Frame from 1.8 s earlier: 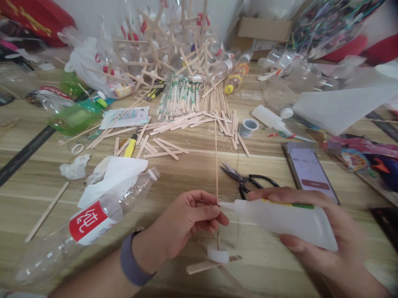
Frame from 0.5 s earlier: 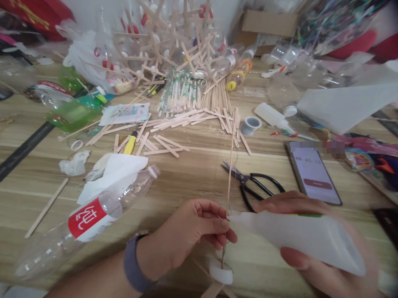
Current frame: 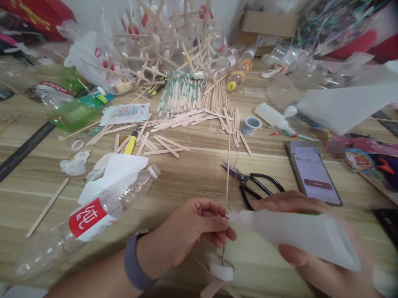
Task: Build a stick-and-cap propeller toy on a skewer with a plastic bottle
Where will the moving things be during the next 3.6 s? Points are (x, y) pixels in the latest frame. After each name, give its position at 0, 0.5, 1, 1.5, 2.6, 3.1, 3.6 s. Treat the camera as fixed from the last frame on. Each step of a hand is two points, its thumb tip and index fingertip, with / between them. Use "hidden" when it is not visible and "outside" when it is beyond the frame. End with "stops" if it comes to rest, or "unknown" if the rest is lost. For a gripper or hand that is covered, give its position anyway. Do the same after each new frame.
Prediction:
white glue bottle with yellow-green label: (300, 234) (303, 225) (301, 232) (302, 233) hidden (320, 254) (317, 255)
left hand: (239, 224)/(227, 220) (237, 221)/(227, 218) (238, 222)/(226, 218) (239, 222)/(226, 218) (240, 226)/(227, 221) (238, 232)/(227, 225) (238, 234)/(229, 228)
right hand: (280, 246)/(268, 211) (286, 234)/(274, 204) (280, 243)/(270, 209) (277, 246)/(269, 212) unknown

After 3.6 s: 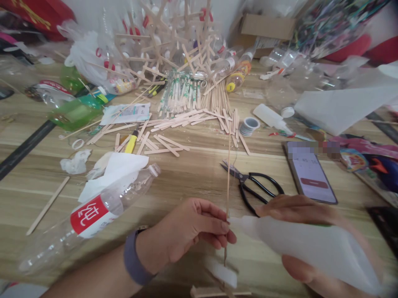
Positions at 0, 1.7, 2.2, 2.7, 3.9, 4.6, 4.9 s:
wooden skewer with white cap and stick propeller: (227, 228) (226, 228) (227, 228) (226, 226) (223, 224) (223, 221) (222, 217)
white glue bottle with yellow-green label: (311, 247) hidden hidden (289, 202) (278, 163) (272, 159) (272, 159)
left hand: (237, 230)/(228, 225) (239, 227)/(226, 221) (238, 228)/(228, 221) (237, 225)/(228, 222) (232, 220)/(223, 214) (232, 216)/(222, 211) (233, 214)/(223, 209)

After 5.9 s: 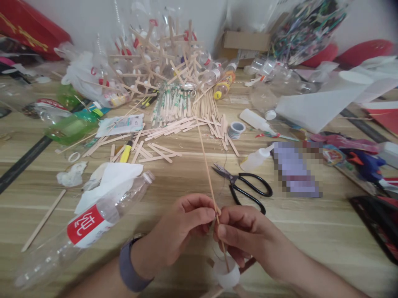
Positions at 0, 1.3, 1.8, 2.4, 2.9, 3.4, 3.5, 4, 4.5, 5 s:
wooden skewer with white cap and stick propeller: (218, 220) (223, 229) (222, 231) (212, 223) (209, 218) (214, 220) (214, 217) (213, 220) (208, 215) (212, 215)
thin grey thread: (221, 197) (219, 236) (224, 232) (218, 223) (217, 209) (219, 201) (221, 200) (214, 233) (216, 221) (221, 220)
left hand: (220, 213)/(217, 217) (223, 216)/(223, 233) (228, 217)/(220, 241) (209, 200)/(206, 225) (202, 199)/(206, 212) (208, 206)/(210, 215) (210, 205)/(210, 215) (211, 207)/(209, 221) (207, 200)/(201, 218) (213, 201)/(208, 219)
right hand: (213, 232)/(222, 243) (232, 243)/(231, 261) (233, 253)/(227, 275) (220, 219)/(210, 236) (227, 212)/(217, 221) (207, 249)/(223, 240) (206, 230)/(223, 240) (211, 241)/(229, 241) (225, 216)/(230, 217) (245, 164)/(254, 159)

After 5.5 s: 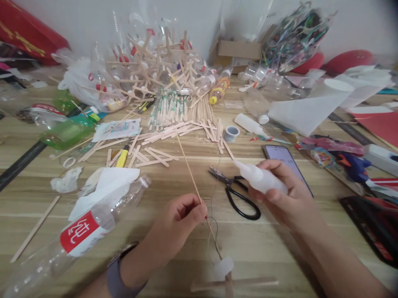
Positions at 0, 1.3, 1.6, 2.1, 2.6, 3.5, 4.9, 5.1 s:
wooden skewer with white cap and stick propeller: (208, 221) (212, 225) (212, 225) stops
white glue bottle with yellow-green label: (264, 180) (265, 200) (267, 203) (265, 209) (267, 212) (266, 216) stops
thin grey thread: (215, 222) (221, 229) (222, 230) (222, 231) stops
left hand: (208, 205)/(203, 221) (217, 209)/(206, 224) (218, 210)/(206, 224) (221, 213)/(207, 226) (221, 215)/(207, 228) (219, 216)/(206, 228) (222, 214)/(207, 228) (222, 214)/(205, 228)
right hand: (261, 191)/(256, 172) (277, 221)/(262, 186) (277, 232)/(261, 189) (268, 235)/(258, 195) (266, 234)/(257, 198) (268, 246)/(255, 204) (273, 254)/(257, 209) (275, 256)/(258, 208)

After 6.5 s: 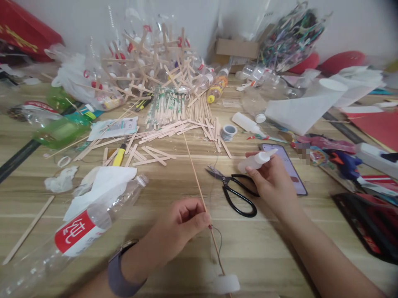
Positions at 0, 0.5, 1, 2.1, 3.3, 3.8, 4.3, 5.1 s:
wooden skewer with white cap and stick propeller: (210, 226) (206, 219) (205, 214) (214, 217) (212, 221) (216, 221) (218, 226) (217, 230)
thin grey thread: (220, 232) (214, 221) (213, 216) (215, 217) (215, 225) (217, 222) (220, 223) (218, 226)
left hand: (215, 214)/(203, 229) (207, 205)/(201, 220) (205, 201)/(198, 218) (215, 216)/(209, 219) (218, 222)/(209, 225) (220, 221)/(210, 227) (222, 225)/(215, 229) (221, 225)/(216, 232)

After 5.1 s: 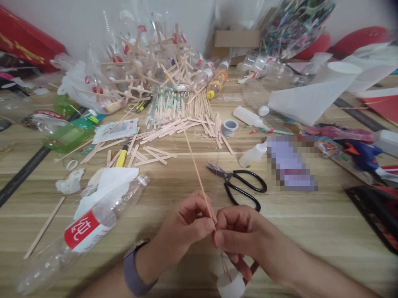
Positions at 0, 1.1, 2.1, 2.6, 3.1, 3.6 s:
thin grey thread: (216, 223) (216, 225) (217, 233) (213, 227) (217, 222) (217, 221)
left hand: (218, 222)/(214, 229) (219, 229)/(214, 228) (220, 235)/(217, 238) (217, 225)/(211, 229) (220, 224)/(215, 227) (218, 225)/(215, 226)
right hand: (209, 239)/(221, 248) (211, 243)/(214, 257) (211, 241)/(209, 263) (208, 237)/(211, 250) (210, 233)/(215, 251) (211, 231)/(215, 249)

